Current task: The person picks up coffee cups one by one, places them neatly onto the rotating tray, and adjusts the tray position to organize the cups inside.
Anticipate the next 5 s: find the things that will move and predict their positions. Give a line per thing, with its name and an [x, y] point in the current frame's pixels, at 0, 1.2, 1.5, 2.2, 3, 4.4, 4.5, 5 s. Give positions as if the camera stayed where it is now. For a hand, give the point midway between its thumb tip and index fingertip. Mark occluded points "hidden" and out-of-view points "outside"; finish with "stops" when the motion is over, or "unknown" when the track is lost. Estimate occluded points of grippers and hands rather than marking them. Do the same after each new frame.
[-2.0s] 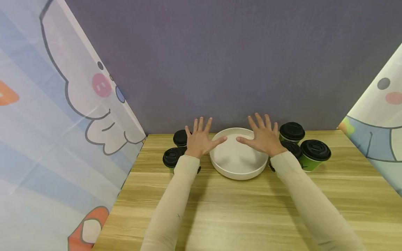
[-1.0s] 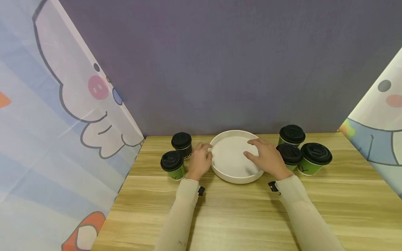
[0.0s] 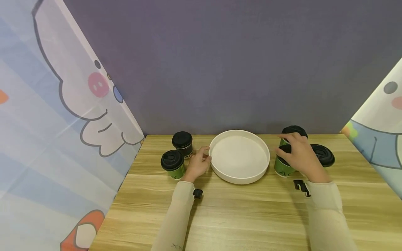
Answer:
green coffee cup with black lid: [285, 162] [284, 160] [284, 159] [279, 146] [256, 149] [235, 157] stops
right hand: [280, 143] [285, 155] [284, 152] [283, 139] [258, 144] [236, 154] stops

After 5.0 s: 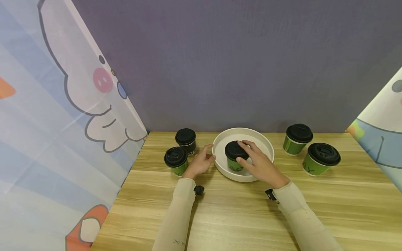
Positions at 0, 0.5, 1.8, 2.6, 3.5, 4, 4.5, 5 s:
green coffee cup with black lid: [237, 155] [236, 155] [229, 147] stops
left hand: [214, 151] [217, 157] [221, 157] [219, 156] [216, 155] [215, 152] stops
right hand: [238, 151] [238, 151] [254, 144] [296, 135] [316, 142] [321, 145] [325, 147] [323, 149]

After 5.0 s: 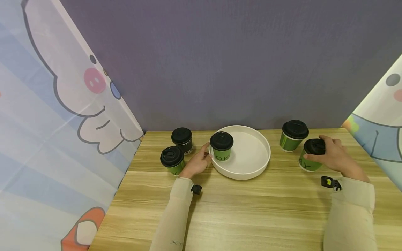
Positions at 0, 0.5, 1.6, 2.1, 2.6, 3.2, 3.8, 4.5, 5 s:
green coffee cup with black lid: [315, 154] [314, 153] [300, 144] [283, 141] [270, 142] [253, 150] [241, 157] [239, 157] [236, 158]
left hand: [210, 149] [211, 149] [216, 155] stops
right hand: [319, 145] [319, 143] [304, 134] [285, 133] [272, 135] [252, 145] [239, 154] [236, 155] [236, 155]

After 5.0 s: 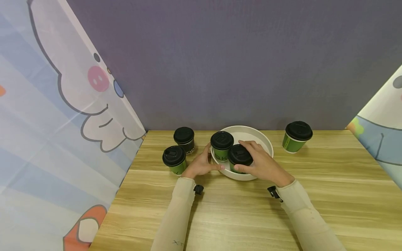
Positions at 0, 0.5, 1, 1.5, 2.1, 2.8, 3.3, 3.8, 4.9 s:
right hand: [238, 155] [257, 142] [284, 135] [299, 134] [300, 135] [301, 136] [301, 136] [302, 137] [301, 133]

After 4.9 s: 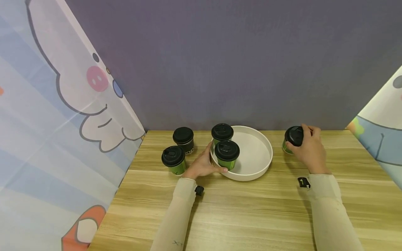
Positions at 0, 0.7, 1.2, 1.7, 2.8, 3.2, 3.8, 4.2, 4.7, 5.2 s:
green coffee cup with black lid: [295, 140] [294, 140] [295, 137] [292, 133] [262, 144] [253, 149] [245, 154] [240, 156] stops
right hand: [300, 133] [299, 135] [302, 130] [301, 127] [265, 137] [255, 144] [245, 150] [239, 153] [237, 154] [236, 154]

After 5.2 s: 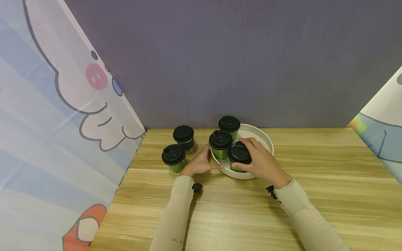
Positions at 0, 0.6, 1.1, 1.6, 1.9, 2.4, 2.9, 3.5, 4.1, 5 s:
green coffee cup with black lid: [240, 156] [231, 154] stops
left hand: [219, 152] [218, 153] [216, 151] [213, 149] [211, 148] [211, 147] [211, 148] [207, 149] [183, 137] [178, 154]
right hand: [237, 153] [248, 141] [265, 140] [272, 142] [274, 142] [274, 145] [274, 148] [274, 150] [273, 153] [272, 154]

